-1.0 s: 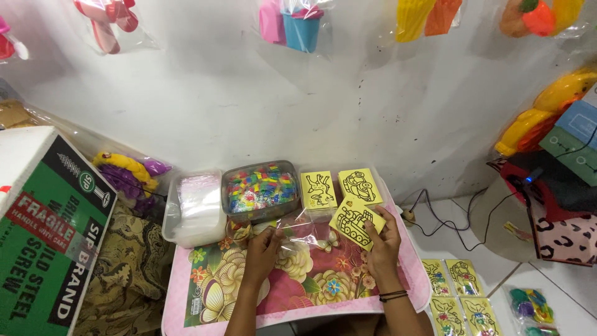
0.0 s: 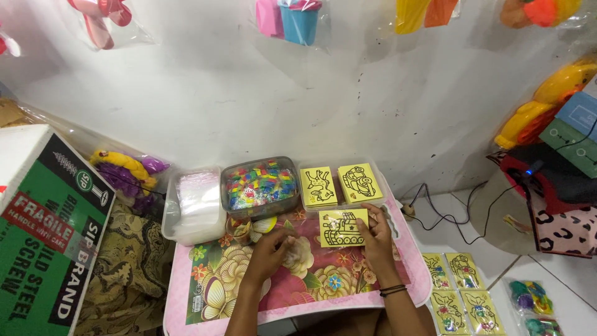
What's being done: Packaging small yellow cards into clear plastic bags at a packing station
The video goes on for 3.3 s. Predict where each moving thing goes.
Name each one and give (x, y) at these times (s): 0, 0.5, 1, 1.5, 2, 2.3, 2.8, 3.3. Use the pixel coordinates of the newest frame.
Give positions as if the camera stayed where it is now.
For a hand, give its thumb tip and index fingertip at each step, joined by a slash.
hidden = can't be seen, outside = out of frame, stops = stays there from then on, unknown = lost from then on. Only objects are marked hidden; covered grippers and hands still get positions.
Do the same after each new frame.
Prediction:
yellow card with tank drawing: (343, 228) (333, 231) (327, 231) (325, 231) (312, 234) (305, 233) (300, 234) (303, 239)
small clear plastic bag: (300, 245) (296, 242) (304, 233) (313, 232) (316, 232) (312, 233) (311, 233) (313, 237)
left hand: (293, 237)/(298, 240) (281, 227)/(291, 241) (286, 229)/(291, 240) (293, 236)/(294, 236) (294, 238)/(293, 235) (296, 237)/(293, 233) (293, 235)/(291, 226) (293, 238)/(293, 228)
right hand: (357, 221)/(361, 206) (340, 231)/(356, 226) (342, 231)/(348, 219) (342, 232)/(349, 216) (342, 233)/(346, 213) (337, 237)/(336, 220) (343, 232)/(336, 230) (339, 236)/(334, 230)

